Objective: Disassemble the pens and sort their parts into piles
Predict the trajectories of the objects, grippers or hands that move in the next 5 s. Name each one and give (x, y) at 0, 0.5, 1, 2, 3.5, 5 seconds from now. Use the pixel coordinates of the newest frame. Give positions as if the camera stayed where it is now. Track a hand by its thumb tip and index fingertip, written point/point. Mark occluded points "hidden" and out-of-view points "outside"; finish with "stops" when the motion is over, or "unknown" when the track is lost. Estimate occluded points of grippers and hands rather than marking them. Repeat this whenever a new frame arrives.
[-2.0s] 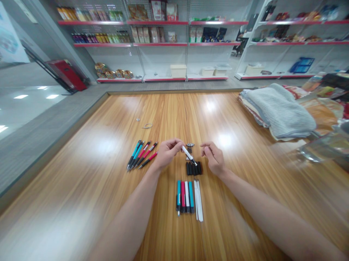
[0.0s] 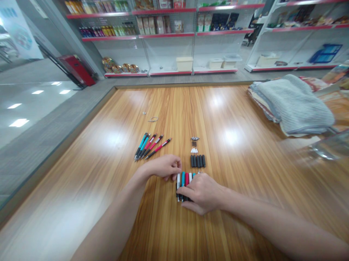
left hand: (183, 172)/(180, 174) (183, 172)/(180, 173) (182, 173)/(180, 174) (182, 173)/(181, 174) (178, 172)/(174, 177) (176, 188)/(176, 192)
right hand: (185, 204)/(184, 194) (192, 197)/(194, 191) (198, 205)/(204, 199) (195, 204)/(200, 197) (209, 183)/(201, 187) (208, 180)/(211, 181)

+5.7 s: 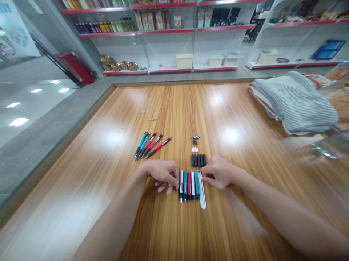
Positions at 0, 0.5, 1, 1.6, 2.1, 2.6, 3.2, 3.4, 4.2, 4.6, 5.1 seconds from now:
red pen with black grip: (159, 147) (159, 147) (159, 147) (159, 147) (159, 147) (159, 147) (165, 142) (164, 143) (166, 151) (168, 142) (170, 138)
silver pen tip: (147, 157) (147, 157) (147, 157) (147, 157) (147, 157) (147, 157) (147, 157) (147, 157) (148, 157) (162, 152) (184, 145)
left hand: (178, 188)/(177, 192) (178, 188)/(177, 192) (177, 187)/(177, 192) (178, 186)/(178, 191) (177, 188)/(177, 192) (178, 192)/(176, 197) (176, 147)/(173, 144) (173, 145)/(168, 139) (178, 149)/(175, 149) (177, 143)/(176, 141) (180, 148)/(180, 140)
right hand: (206, 179)/(211, 179) (201, 175)/(211, 176) (203, 175)/(212, 176) (207, 180)/(213, 180) (204, 184)/(212, 182) (202, 188)/(210, 185) (208, 158)/(221, 163) (206, 158)/(219, 163) (207, 157)/(219, 163) stops

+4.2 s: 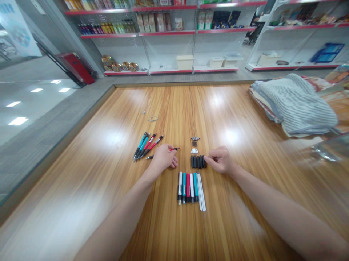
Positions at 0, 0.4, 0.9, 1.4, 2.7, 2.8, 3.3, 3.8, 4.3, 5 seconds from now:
red pen with black grip: (165, 152) (168, 143) (169, 139) (185, 138) (191, 149) (191, 149) (193, 149) (191, 151) (192, 148) (193, 148)
silver pen tip: (147, 158) (161, 153) (184, 146) (194, 123) hidden hidden hidden hidden hidden hidden
left hand: (177, 151)/(175, 150) (176, 144)/(176, 142) (179, 149)/(179, 141) (180, 152)/(185, 150) (182, 151)/(182, 149) (182, 152)/(183, 150) (182, 152)/(183, 151) (182, 154)/(180, 158) (182, 151)/(184, 148) (183, 151)/(184, 148)
right hand: (206, 158)/(218, 164) (207, 156)/(218, 163) (207, 156)/(217, 163) (205, 154)/(205, 147) (207, 148)/(215, 157) (208, 148)/(215, 157) (209, 148)/(216, 157) (207, 149)/(211, 157) (208, 147)/(212, 157) (209, 145)/(213, 156)

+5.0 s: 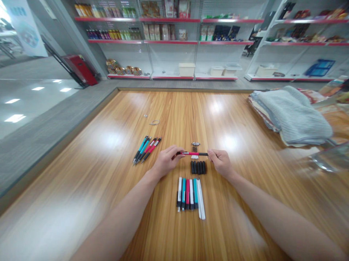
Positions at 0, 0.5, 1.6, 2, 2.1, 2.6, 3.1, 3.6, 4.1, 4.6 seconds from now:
red pen with black grip: (194, 154) (193, 154) (192, 154) (191, 153) (191, 153) (190, 152) (184, 146) (178, 142) stops
silver pen tip: hidden hidden hidden (205, 153) (205, 153) (206, 152) (210, 144) (203, 139) stops
left hand: (184, 156)/(184, 153) (184, 157)/(184, 155) (182, 154)/(184, 154) (180, 153)/(182, 155) (180, 153)/(180, 155) (182, 153)/(182, 154) (176, 146)/(175, 152) (172, 143)/(171, 149) stops
right hand: (209, 151)/(213, 163) (209, 151)/(214, 162) (208, 152)/(209, 160) (207, 153)/(205, 157) (207, 153)/(204, 155) (207, 152)/(206, 157) (210, 143)/(209, 143) (207, 140)/(204, 140) (205, 140)/(202, 140) (208, 142)/(203, 139)

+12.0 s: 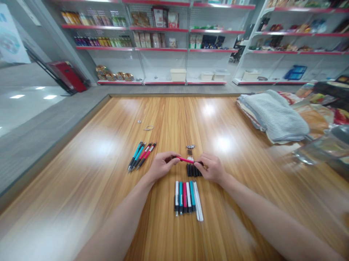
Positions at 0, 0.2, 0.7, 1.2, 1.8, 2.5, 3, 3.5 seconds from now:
red pen with black grip: (187, 160) (190, 154) (187, 156) (187, 156) (186, 153) (186, 154) stops
left hand: (179, 159)/(180, 157) (179, 158)/(180, 155) (177, 157)/(174, 164) (175, 156)/(169, 164) (174, 152)/(173, 158) (177, 155)/(178, 157) (176, 156)/(169, 165) (175, 154)/(170, 163)
right hand: (197, 163)/(197, 164) (199, 154)/(201, 160) (197, 154)/(201, 160) (195, 156)/(197, 160) (197, 153)/(205, 160) (198, 152)/(200, 161) (196, 155)/(200, 162) (196, 156)/(200, 161)

